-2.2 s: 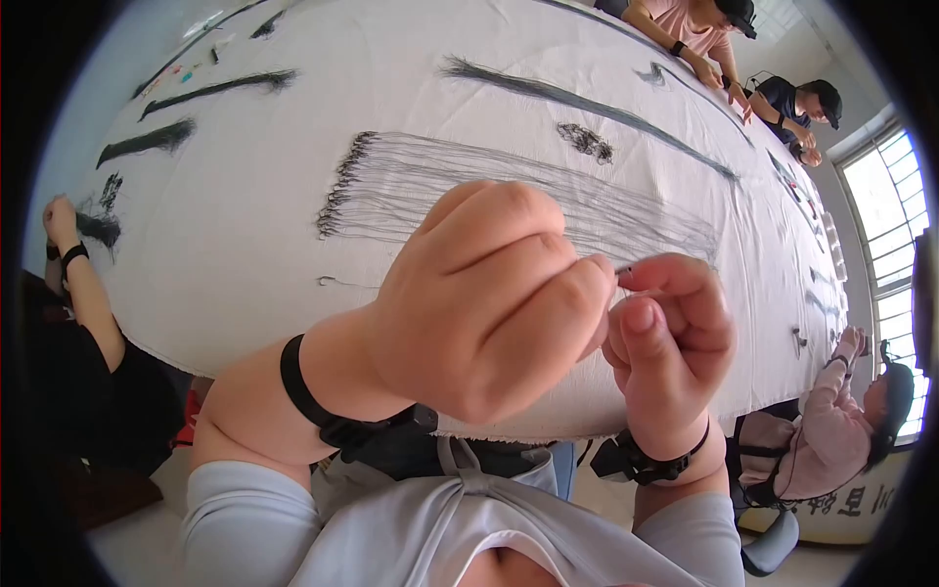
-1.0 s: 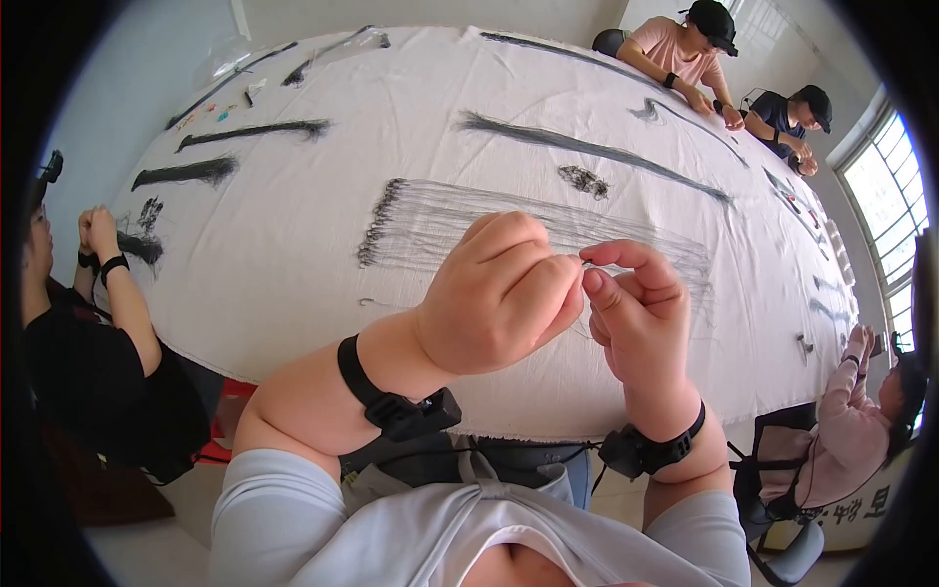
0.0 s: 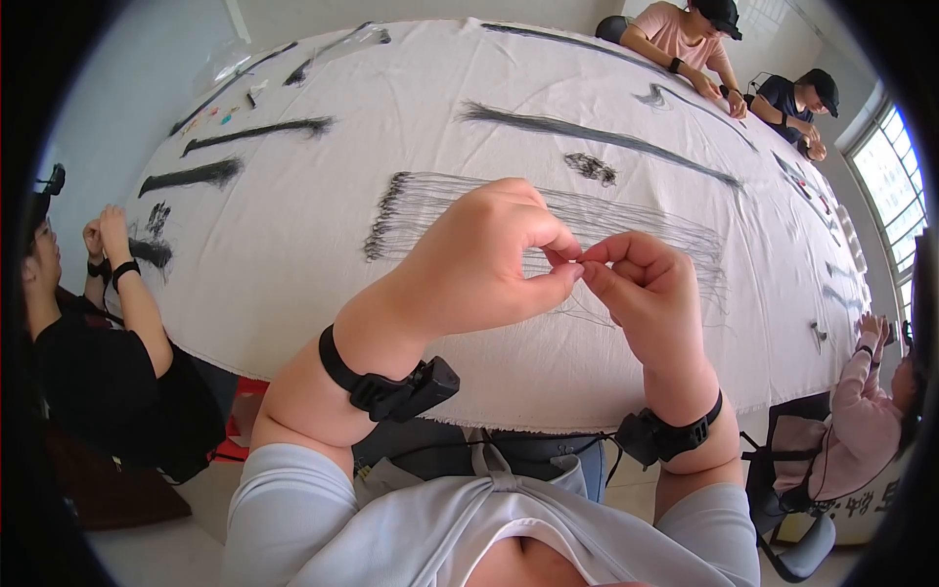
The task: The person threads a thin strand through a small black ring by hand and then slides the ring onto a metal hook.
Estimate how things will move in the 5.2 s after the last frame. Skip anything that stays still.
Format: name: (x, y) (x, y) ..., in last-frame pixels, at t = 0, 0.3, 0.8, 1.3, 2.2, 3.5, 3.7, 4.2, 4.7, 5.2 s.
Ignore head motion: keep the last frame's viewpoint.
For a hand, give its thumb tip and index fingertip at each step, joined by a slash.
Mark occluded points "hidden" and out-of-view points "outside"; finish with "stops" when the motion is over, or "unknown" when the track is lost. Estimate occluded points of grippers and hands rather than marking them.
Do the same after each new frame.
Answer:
small dark metal fishing hook: (578, 261) (576, 259) (558, 205) (455, 116) (491, 134) (446, 108) (448, 108) (458, 110) (523, 155) (564, 219)
thin dark strand of fishing line: (575, 311) (572, 312) (579, 272) (527, 204) (566, 221) (504, 253) (492, 253) (500, 281) (515, 318) (498, 308)
left hand: (564, 270)/(569, 255) (558, 268)/(564, 257) (546, 214)/(546, 207) (439, 117)/(448, 114) (477, 142)/(483, 139) (425, 108)/(433, 108) (433, 110)/(444, 106) (445, 115)/(456, 109) (507, 156)/(518, 156) (556, 229)/(556, 222)
right hand: (585, 266)/(585, 264) (583, 268)/(585, 267) (614, 234)/(601, 210) (600, 294)/(592, 311) (662, 218)/(690, 158) (569, 401)/(566, 389) (551, 400)/(545, 385) (561, 408)/(546, 402) (592, 482)/(565, 466) (580, 240)/(583, 205)

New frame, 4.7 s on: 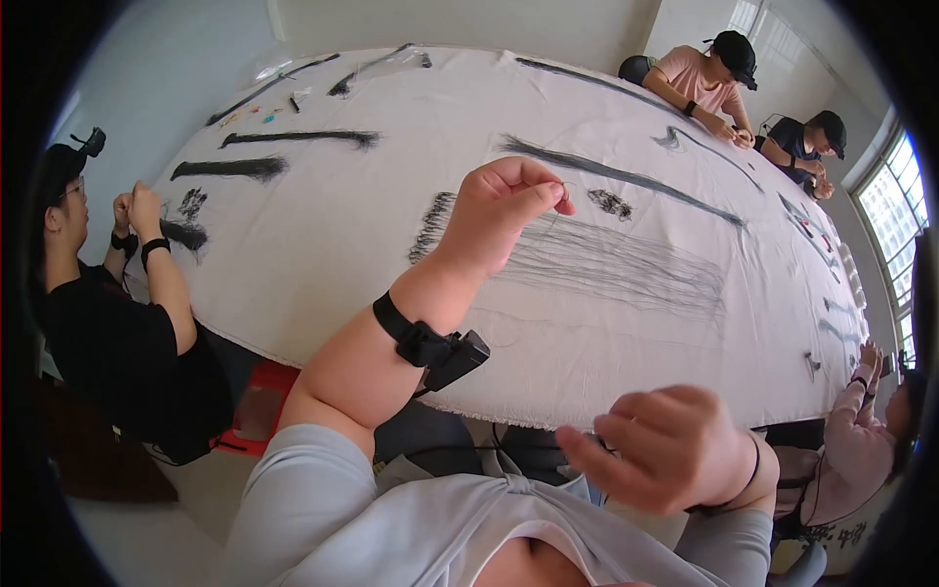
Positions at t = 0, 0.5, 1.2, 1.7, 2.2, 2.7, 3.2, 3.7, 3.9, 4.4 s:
small dark metal fishing hook: (565, 189) (592, 244) (598, 254) (599, 268) (601, 271) (600, 273) (606, 294) (603, 316) stops
thin dark strand of fishing line: (555, 316) (533, 314) (525, 328) (527, 329) (524, 331) (553, 310) (663, 272) (666, 308) (671, 318) (672, 317)
left hand: (553, 189)/(561, 189) (585, 251)/(585, 246) (590, 261)/(588, 258) (587, 274)/(583, 273) (588, 277)/(589, 276) (592, 278)/(593, 276) (597, 290)/(599, 294) (595, 313)/(596, 316) stops
right hand: (609, 456)/(589, 436) (603, 262)/(607, 233) (607, 258)/(607, 253) (601, 274)/(614, 278) (610, 276)/(621, 278) (667, 236)/(677, 244) (778, 212)/(783, 216) (846, 273)/(850, 276) (857, 284)/(862, 289) (834, 311)/(842, 310)

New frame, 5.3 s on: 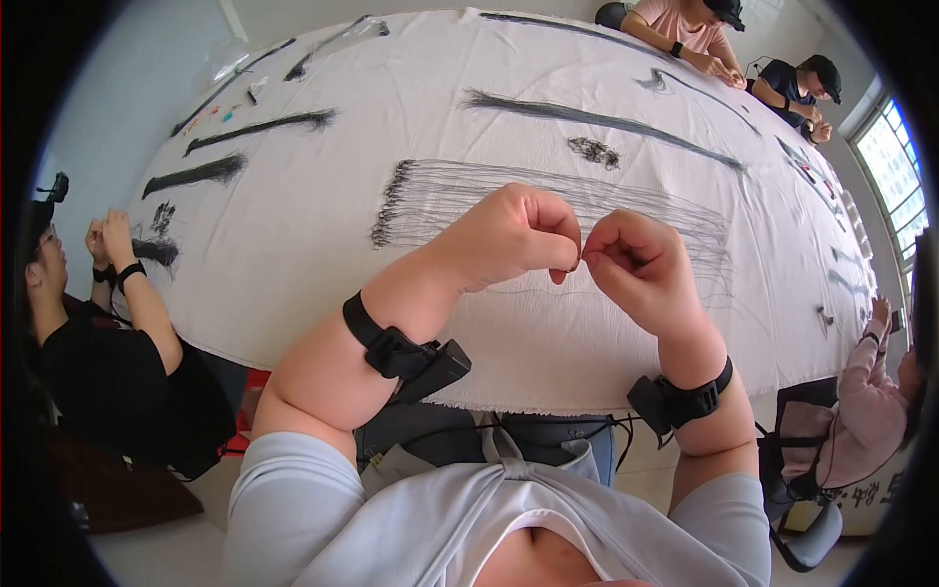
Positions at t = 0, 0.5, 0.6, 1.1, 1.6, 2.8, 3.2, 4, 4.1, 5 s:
small dark metal fishing hook: (580, 257) (580, 254) (579, 252) (605, 229) (596, 234) (611, 274) (614, 271) (614, 278) stops
left hand: (565, 261)/(572, 264) (571, 253)/(579, 255) (573, 247)/(579, 251) (581, 224)/(591, 223) (566, 233)/(582, 231) (574, 264)/(602, 265) (576, 259)/(600, 262) (579, 267)/(604, 269) stops
right hand: (595, 263)/(599, 258) (606, 250)/(614, 246) (602, 249)/(607, 243) (615, 236)/(617, 224) (609, 252)/(612, 239) (610, 280)/(619, 266) (607, 284)/(620, 260) (611, 287)/(620, 270) stops

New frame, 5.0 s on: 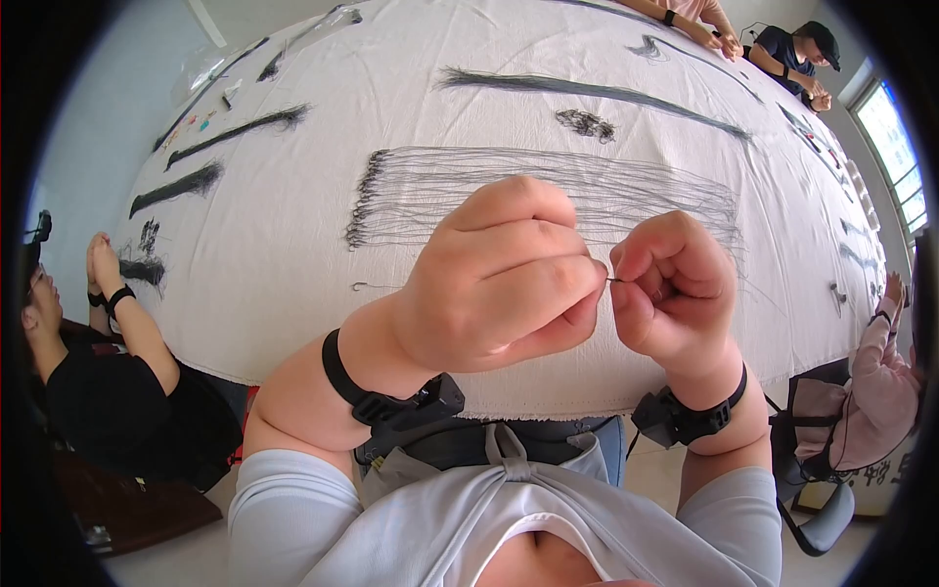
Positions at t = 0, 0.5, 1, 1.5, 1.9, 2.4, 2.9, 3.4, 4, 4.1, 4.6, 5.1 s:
small dark metal fishing hook: (612, 279) (613, 276) (612, 277) (618, 284) (617, 287) (616, 283) (605, 260) (608, 257) (604, 257) (606, 261) (612, 264) (615, 268)
left hand: (566, 269)/(595, 273) (564, 268)/(599, 272) (562, 264)/(597, 269) (570, 270)/(601, 277) (572, 274)/(606, 277) (570, 268)/(597, 274) (560, 251)/(582, 256) (560, 248)/(588, 253) (565, 253)/(588, 255) (567, 254)/(586, 254) (566, 253)/(592, 254) (568, 256)/(592, 261)
right hand: (606, 290)/(618, 270) (610, 290)/(619, 266) (611, 287)/(624, 262) (617, 297)/(627, 275) (618, 291)/(628, 275) (613, 304)/(626, 265) (616, 283)/(628, 256) (612, 301)/(619, 213) (603, 266)/(613, 249) (610, 263)/(621, 251) (610, 281)/(621, 250) (613, 285)/(627, 254)

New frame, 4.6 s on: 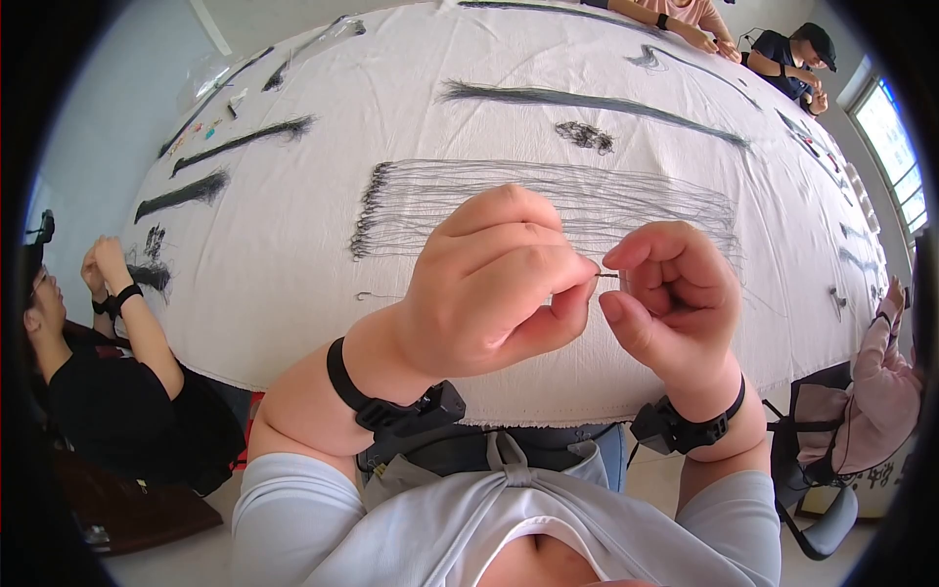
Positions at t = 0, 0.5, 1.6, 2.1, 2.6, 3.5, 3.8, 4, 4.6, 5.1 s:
small dark metal fishing hook: (606, 274) (609, 278) (598, 280) (613, 291) (616, 294) (618, 304) (618, 302) (609, 288) (617, 301) (619, 305)
left hand: (563, 265)/(586, 265) (565, 267)/(587, 272) (562, 276)/(588, 261) (569, 275)/(591, 282) (573, 281)/(595, 284) (573, 289)/(598, 296) (575, 288)/(605, 294) (567, 278)/(597, 282) (572, 285)/(598, 290) (575, 292)/(601, 296)
right hand: (606, 290)/(615, 261) (608, 294)/(621, 265) (601, 289)/(617, 270) (606, 302)/(621, 280) (612, 303)/(628, 284) (610, 312)/(627, 296) (614, 306)/(630, 293) (611, 299)/(623, 285) (619, 310)/(635, 289) (616, 312)/(634, 295)

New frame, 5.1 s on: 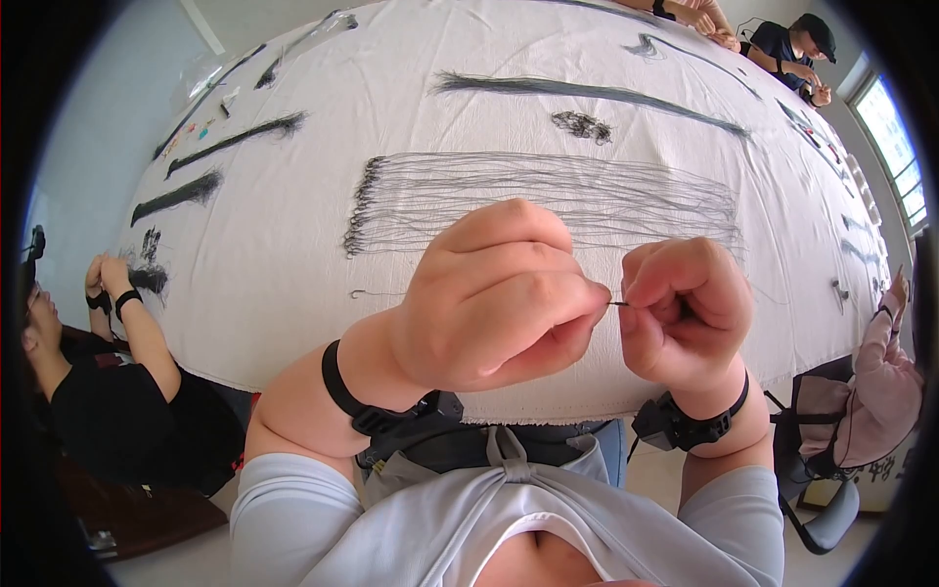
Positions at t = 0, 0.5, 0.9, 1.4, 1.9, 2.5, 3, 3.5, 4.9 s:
small dark metal fishing hook: (616, 304) (615, 307) (617, 319) (618, 318) (618, 326) stops
left hand: (570, 290)/(596, 296) (571, 290)/(592, 297) (577, 306)/(594, 304) (585, 308)/(598, 306) (582, 311)/(589, 311) (588, 324)/(589, 312) unknown
right hand: (614, 310)/(632, 294) (603, 313)/(623, 292) (609, 334)/(637, 307) (607, 333)/(629, 306) (609, 357)/(632, 325) stops

